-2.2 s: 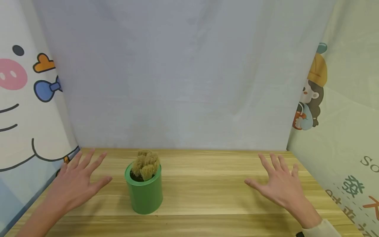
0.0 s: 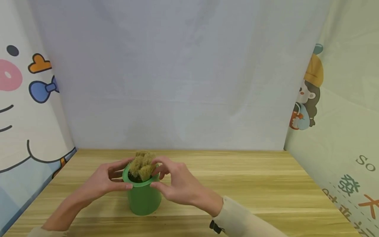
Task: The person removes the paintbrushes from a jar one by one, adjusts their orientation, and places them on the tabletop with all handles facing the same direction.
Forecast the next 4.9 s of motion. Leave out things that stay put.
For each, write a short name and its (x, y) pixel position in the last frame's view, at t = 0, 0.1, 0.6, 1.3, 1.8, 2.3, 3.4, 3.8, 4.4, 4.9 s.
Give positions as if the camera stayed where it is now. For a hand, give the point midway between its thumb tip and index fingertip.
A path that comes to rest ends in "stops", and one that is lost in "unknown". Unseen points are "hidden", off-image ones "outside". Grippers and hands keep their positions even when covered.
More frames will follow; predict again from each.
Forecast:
narrow yellow-handled paintbrush: hidden hidden hidden (141, 172) (142, 172) (142, 170) (172, 166) (174, 185) (173, 186) (179, 188)
right hand: (150, 172) (149, 172) (144, 170) (141, 167) (142, 166) (146, 153) (176, 141) (175, 159) (174, 162) (178, 166)

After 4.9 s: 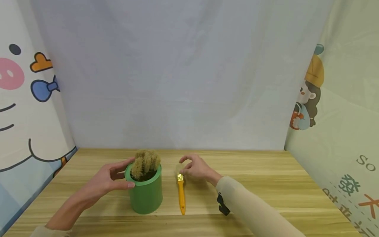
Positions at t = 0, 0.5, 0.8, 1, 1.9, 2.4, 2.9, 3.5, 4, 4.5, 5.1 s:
narrow yellow-handled paintbrush: (181, 187) (181, 187) (180, 188) (181, 188) (180, 189) (181, 203) stops
right hand: (178, 165) (178, 168) (179, 169) (179, 170) (180, 171) (185, 166) (183, 169) (164, 175) (141, 172) (134, 167) (138, 162)

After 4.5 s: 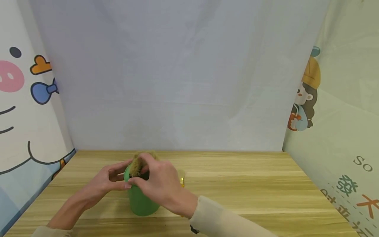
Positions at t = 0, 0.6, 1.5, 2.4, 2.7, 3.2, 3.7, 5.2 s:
wide yellow-handled paintbrush: hidden (139, 167) (137, 171) (135, 168) (137, 169) (148, 154) (164, 144) (197, 183)
right hand: (133, 168) (137, 164) (139, 167) (133, 165) (137, 160) (151, 138) (166, 126) (196, 160)

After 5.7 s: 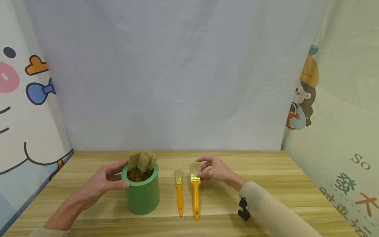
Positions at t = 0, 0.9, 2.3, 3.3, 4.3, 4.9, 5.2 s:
wide yellow-handled paintbrush: (195, 186) (193, 187) (192, 185) (191, 186) (190, 191) stops
right hand: (194, 165) (192, 167) (191, 169) (191, 170) (194, 166) (192, 170) (176, 174)

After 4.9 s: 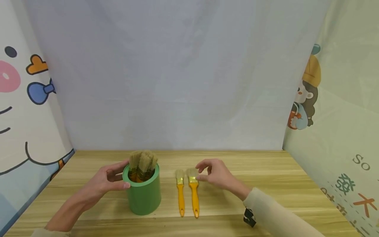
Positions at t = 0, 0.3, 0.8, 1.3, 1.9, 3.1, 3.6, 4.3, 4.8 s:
wide yellow-handled paintbrush: hidden hidden hidden hidden (144, 164) (143, 167) (148, 162) (152, 145) (165, 139)
right hand: (193, 170) (178, 174) (153, 169) (146, 163) (141, 161) (139, 162) (146, 150) (153, 127) (166, 119)

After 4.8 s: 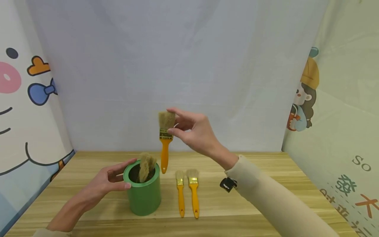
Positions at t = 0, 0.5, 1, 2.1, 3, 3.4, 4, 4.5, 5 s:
wide yellow-handled paintbrush: (166, 140) (186, 155) (201, 168) (210, 185) (209, 188) stops
right hand: (166, 121) (185, 135) (199, 147) (208, 164) (205, 169) stops

